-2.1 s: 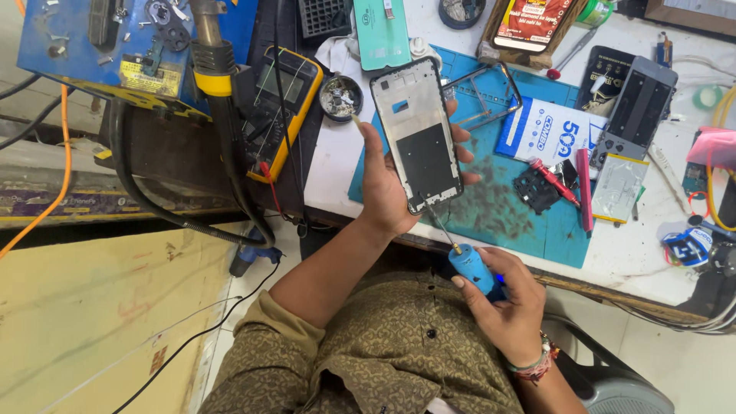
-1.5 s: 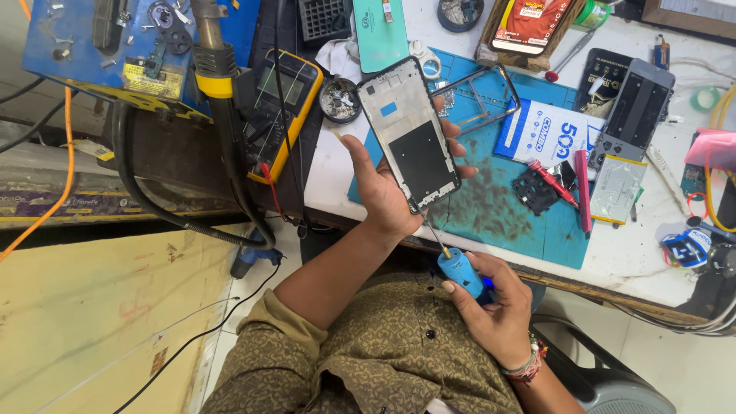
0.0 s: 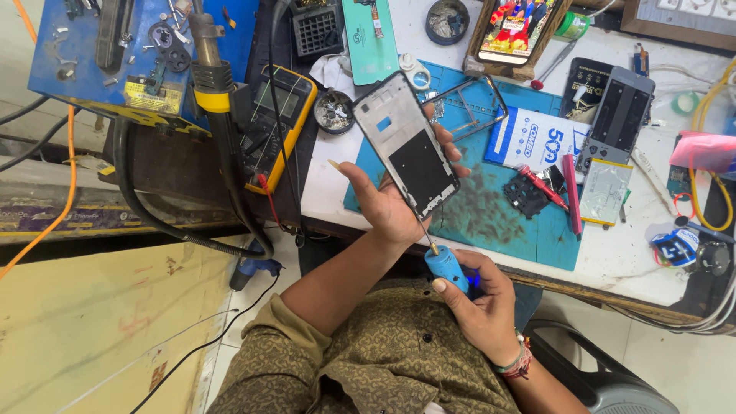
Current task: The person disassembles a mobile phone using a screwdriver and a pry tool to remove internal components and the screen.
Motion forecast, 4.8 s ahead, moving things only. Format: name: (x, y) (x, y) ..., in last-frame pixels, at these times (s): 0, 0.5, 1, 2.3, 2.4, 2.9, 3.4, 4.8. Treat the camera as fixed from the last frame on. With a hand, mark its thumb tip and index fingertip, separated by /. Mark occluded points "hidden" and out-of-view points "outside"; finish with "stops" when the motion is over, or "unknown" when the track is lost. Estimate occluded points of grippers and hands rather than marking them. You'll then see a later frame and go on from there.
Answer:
phone mid-frame with black and silver plate: (406, 145) (417, 154) (424, 160) (433, 164) (434, 164) (435, 167) (439, 171) (443, 181)
blue electric rotary tool: (447, 270) (449, 268) (453, 268) (455, 270) (455, 270) (456, 269) (456, 271) (461, 298)
left hand: (332, 168)/(426, 118) (354, 163)/(438, 122) (389, 161)/(442, 122) (418, 182)/(438, 129) (421, 184)/(438, 129) (423, 188)/(440, 130) (431, 199)/(444, 133) (459, 227)/(433, 149)
right hand: (437, 284)/(447, 259) (439, 283)/(449, 257) (444, 280)/(452, 251) (447, 271)/(452, 248) (448, 272)/(454, 247) (449, 270)/(455, 245) (451, 273)/(455, 247) (454, 311)/(462, 279)

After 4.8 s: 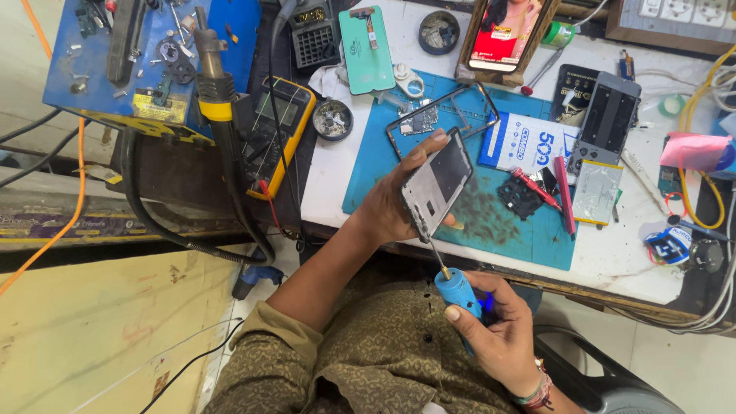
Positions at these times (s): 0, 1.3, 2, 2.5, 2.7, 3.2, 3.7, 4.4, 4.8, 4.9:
phone mid-frame with black and silver plate: (437, 184) (439, 175) (433, 176) (439, 178) (442, 180) (451, 181) (451, 194) (454, 209) stops
blue electric rotary tool: (459, 299) (457, 297) (467, 286) (455, 291) (451, 288) (446, 283) (549, 239) (645, 211) stops
pink utility knife: (565, 194) (565, 194) (565, 194) (565, 194) (565, 194) (565, 194) (565, 194) (578, 183) (598, 216) (611, 216)
left hand: (455, 229)/(426, 152) (459, 225)/(428, 158) (455, 223)/(418, 159) (456, 225)/(427, 164) (460, 225)/(429, 165) (465, 226)/(438, 171) (472, 219)/(446, 176) (434, 237)/(445, 204) (444, 280)/(453, 181) (443, 278)/(447, 180)
right hand: (452, 312)/(460, 281) (452, 308)/(455, 279) (456, 297)/(476, 270) (448, 305)/(462, 274) (444, 304)/(455, 273) (438, 298)/(447, 269) (529, 250)/(552, 238) (579, 209)/(590, 210) (613, 219)/(616, 219) (618, 219)/(623, 208)

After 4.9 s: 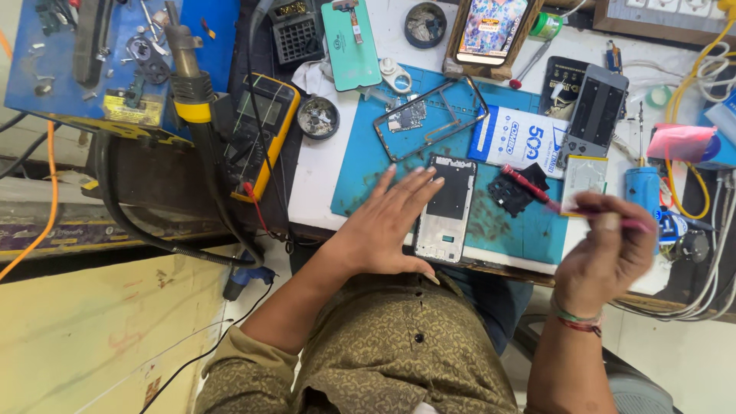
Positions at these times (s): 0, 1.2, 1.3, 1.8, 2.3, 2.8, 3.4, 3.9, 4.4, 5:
left hand: (435, 278)/(437, 178) (430, 264)/(425, 198) (431, 264)/(425, 198) (425, 265)/(412, 175) (427, 266)/(402, 166) stops
right hand: (609, 217)/(614, 205) (442, 160)/(442, 149) (442, 160)/(442, 149) (437, 175)/(436, 165) (424, 225)/(421, 216) (444, 212)/(440, 202) (448, 155)/(446, 150) (449, 166)/(437, 157) (428, 232)/(417, 221) (456, 163)/(452, 155)

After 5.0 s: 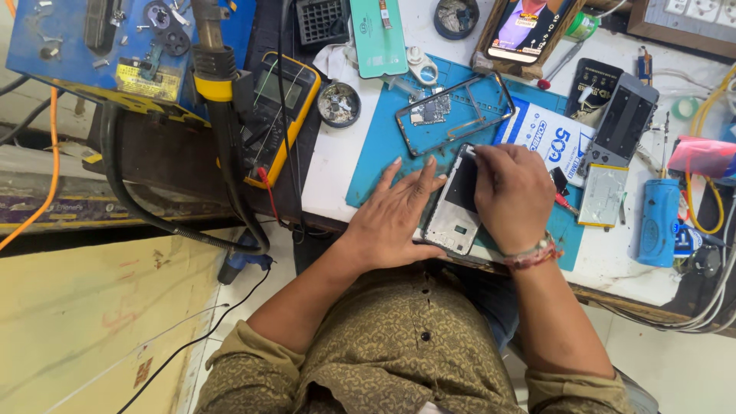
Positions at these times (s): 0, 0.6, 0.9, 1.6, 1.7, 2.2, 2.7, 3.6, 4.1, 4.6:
phone mid-frame with black and silver plate: (459, 202) (466, 190) (463, 194) (454, 203) (454, 202) (470, 191) (473, 199) (468, 204) (440, 198) (439, 191)
pink utility knife: hidden hidden hidden hidden hidden (524, 232) (546, 209) (502, 205) hidden hidden
left hand: (442, 259)/(428, 157) (439, 252)/(424, 153) (443, 257)/(432, 157) (444, 257)/(429, 155) (444, 257)/(428, 155) (444, 253)/(432, 153) (462, 251)/(434, 167) (444, 228)/(429, 164) (438, 225)/(430, 174) (432, 218)/(429, 178)
right hand: (480, 159)/(477, 151) (443, 240)/(433, 217) (468, 208)/(457, 196) (474, 158)/(466, 144) (472, 167)/(462, 152) (456, 250)/(441, 232) (525, 197)/(541, 185) (486, 197)/(488, 183) (450, 180)/(446, 166) (446, 196)/(438, 174)

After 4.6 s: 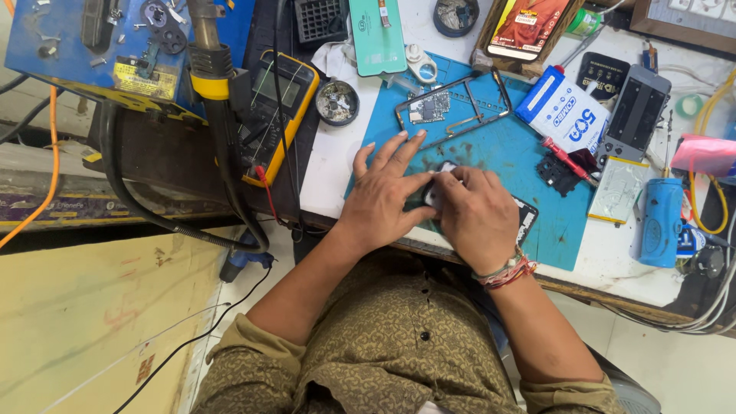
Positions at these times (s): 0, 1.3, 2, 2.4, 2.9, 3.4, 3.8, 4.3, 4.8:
phone mid-frame with black and silver plate: (440, 190) (441, 193) (442, 189) (484, 192) (474, 198) (492, 209) (471, 231) (464, 237) (464, 240)
left hand: (433, 217)/(430, 177) (438, 214)/(429, 182) (436, 212)/(429, 182) (432, 213)/(428, 182) (439, 219)/(429, 178) (450, 205)/(496, 202) (431, 201)/(495, 222) (434, 205)/(488, 223) (436, 211)/(482, 220)
right hand: (447, 194)/(439, 173) (451, 176)/(449, 166) (454, 169)/(451, 159) (436, 201)/(434, 191) (461, 228)/(484, 168) (474, 211)/(532, 190) (502, 192)/(497, 171) (471, 183)/(466, 172) (466, 192)/(459, 180)

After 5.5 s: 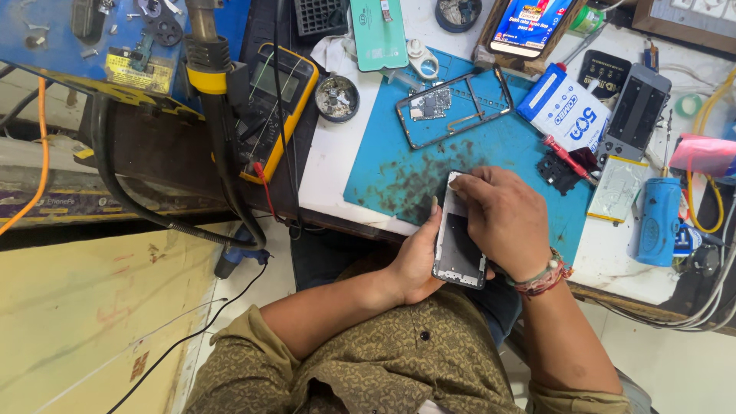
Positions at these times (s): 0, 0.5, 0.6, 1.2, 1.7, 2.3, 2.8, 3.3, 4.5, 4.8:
phone mid-frame with black and silver plate: (460, 236) (463, 219) (461, 222) (460, 232) (460, 234) (453, 238) (455, 230) (463, 221) (454, 182) (436, 205)
pink utility knife: hidden hidden hidden hidden hidden hidden hidden hidden (540, 221) (528, 241)
left hand: (433, 207)/(478, 217) (434, 204)/(478, 215) (434, 204)/(480, 217) (435, 201)/(483, 215) (434, 202)/(480, 213) (437, 206)/(476, 211) (434, 204)/(473, 210) (434, 202)/(483, 221) (466, 232)/(467, 173) (452, 239)/(451, 169)
right hand: (468, 198)/(455, 187) (471, 268)/(444, 252) (472, 235)/(457, 224) (470, 178)/(467, 171) (470, 184)/(460, 172) (462, 183)/(459, 170) (461, 219)/(449, 207) (467, 291)/(439, 266) (541, 233)/(550, 227) (547, 231)/(545, 207)

